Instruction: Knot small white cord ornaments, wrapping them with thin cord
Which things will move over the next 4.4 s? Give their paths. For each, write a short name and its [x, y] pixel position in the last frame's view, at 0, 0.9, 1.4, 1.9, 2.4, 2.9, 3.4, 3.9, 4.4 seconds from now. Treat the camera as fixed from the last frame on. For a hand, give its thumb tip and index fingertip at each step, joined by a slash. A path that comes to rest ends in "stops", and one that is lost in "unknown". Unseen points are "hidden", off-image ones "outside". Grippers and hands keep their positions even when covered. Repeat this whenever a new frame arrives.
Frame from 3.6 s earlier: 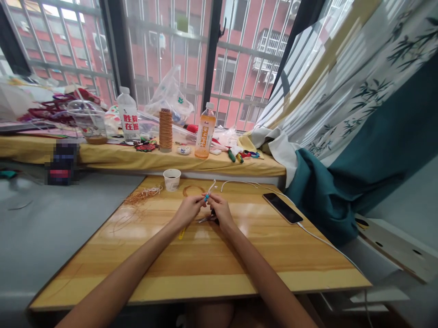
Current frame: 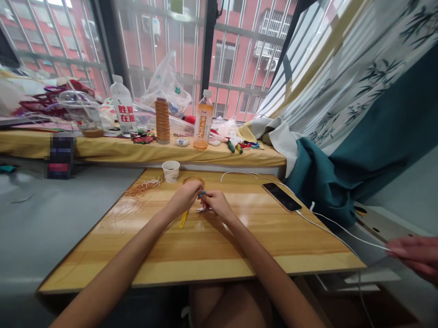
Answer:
short white cord ornament: [201, 192] [206, 188] [205, 190] [204, 189] [207, 187] [205, 187] [210, 185] [215, 185] [209, 186]
left hand: [201, 190]/[202, 194] [187, 188]/[190, 187] [189, 190]/[187, 190] [185, 191]/[187, 192] [176, 171]/[176, 170] [186, 174]/[188, 174] [182, 180]/[185, 179] [181, 187]/[178, 188] [187, 184]/[190, 183]
right hand: [199, 194]/[201, 203] [206, 191]/[205, 192] [203, 193]/[203, 195] [203, 193]/[202, 195] [206, 190]/[205, 191] [204, 190]/[203, 190] [208, 186]/[207, 188] [212, 188]/[212, 188] [207, 190]/[207, 190]

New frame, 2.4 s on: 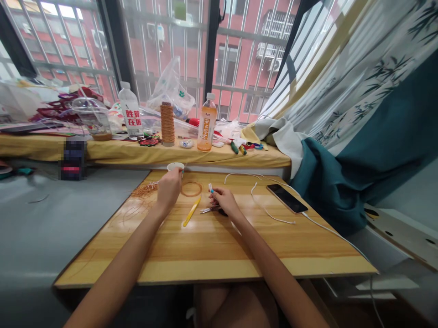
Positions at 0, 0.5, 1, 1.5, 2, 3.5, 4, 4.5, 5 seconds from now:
left hand: [181, 173]/[181, 172] [191, 176]/[193, 176] [187, 181]/[189, 180] [185, 189]/[183, 189] [192, 186]/[195, 185] [206, 186]/[207, 185] [209, 189]/[209, 188] [210, 189]/[209, 191] [209, 193]/[213, 193]

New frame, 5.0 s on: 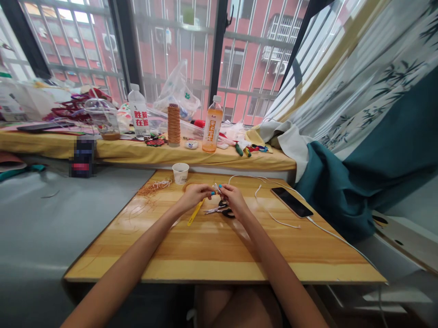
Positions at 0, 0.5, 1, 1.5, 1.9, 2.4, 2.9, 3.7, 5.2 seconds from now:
left hand: [213, 194]/[217, 194] [210, 194]/[214, 191] [213, 190]/[212, 191] [213, 194]/[216, 193] [208, 193]/[209, 197] [216, 195]/[214, 198] [212, 196]/[213, 199] [213, 195]/[217, 198] [212, 197]/[218, 198]
right hand: [218, 187]/[218, 192] [218, 191]/[217, 197] [216, 191]/[214, 196] [221, 187]/[219, 195] [217, 196]/[217, 203] [217, 194]/[216, 201] [222, 192]/[221, 199] [220, 189]/[219, 197] [217, 190]/[218, 190]

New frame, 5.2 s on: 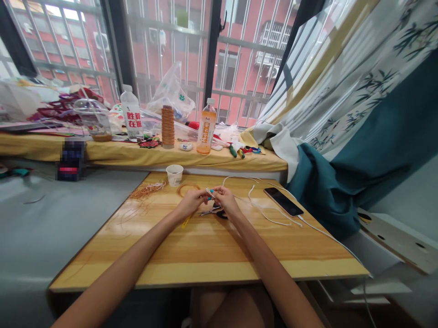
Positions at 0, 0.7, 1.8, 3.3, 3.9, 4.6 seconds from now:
short white cord ornament: [210, 194] [213, 196] [213, 194] [209, 190] [214, 207] [207, 186]
left hand: [207, 198]/[212, 199] [209, 201]/[210, 203] [210, 200]/[210, 203] [203, 191]/[201, 201] [206, 199]/[206, 203] [200, 190]/[199, 199]
right hand: [211, 191]/[213, 191] [214, 194]/[215, 195] [214, 193]/[216, 194] [207, 200]/[208, 202] [215, 188]/[212, 195] [208, 199]/[209, 205]

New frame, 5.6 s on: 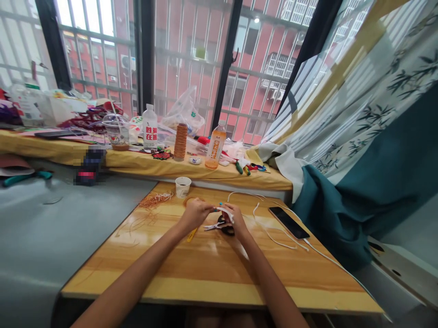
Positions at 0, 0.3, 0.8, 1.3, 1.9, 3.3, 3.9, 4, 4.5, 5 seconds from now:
short white cord ornament: [224, 211] [217, 201] [208, 213] [215, 213] [218, 216] [216, 205] [217, 204] [216, 205] [216, 209] [217, 202]
left hand: [214, 208]/[216, 212] [211, 204]/[208, 215] [206, 211]/[206, 216] [212, 213]/[210, 215] [214, 215]/[216, 217] [213, 211]/[215, 208] [209, 205]/[209, 206] [211, 204]/[210, 206] [216, 207]/[217, 210] [214, 207]/[215, 209]
right hand: [220, 204]/[218, 213] [218, 209]/[215, 213] [212, 216]/[209, 215] [212, 209]/[215, 217] [215, 218]/[214, 220] [220, 206]/[216, 209] [220, 206]/[217, 207] [219, 207]/[217, 209] [217, 209]/[217, 214] [220, 204]/[217, 206]

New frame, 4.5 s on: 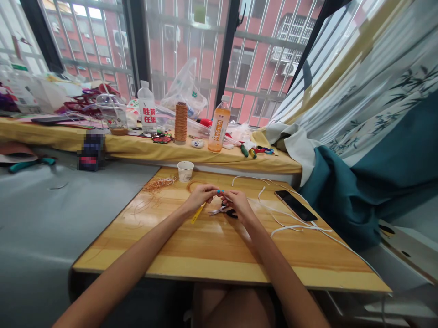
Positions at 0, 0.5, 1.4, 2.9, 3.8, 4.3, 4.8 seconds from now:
left hand: [221, 191]/[222, 193] [218, 190]/[220, 192] [217, 191]/[219, 190] [220, 192]/[220, 192] [217, 189]/[220, 186] [216, 190]/[217, 184] [214, 186]/[215, 184]
right hand: [222, 192]/[221, 197] [225, 187]/[222, 189] [222, 190]/[221, 196] [222, 188]/[218, 186] [222, 188]/[219, 189] stops

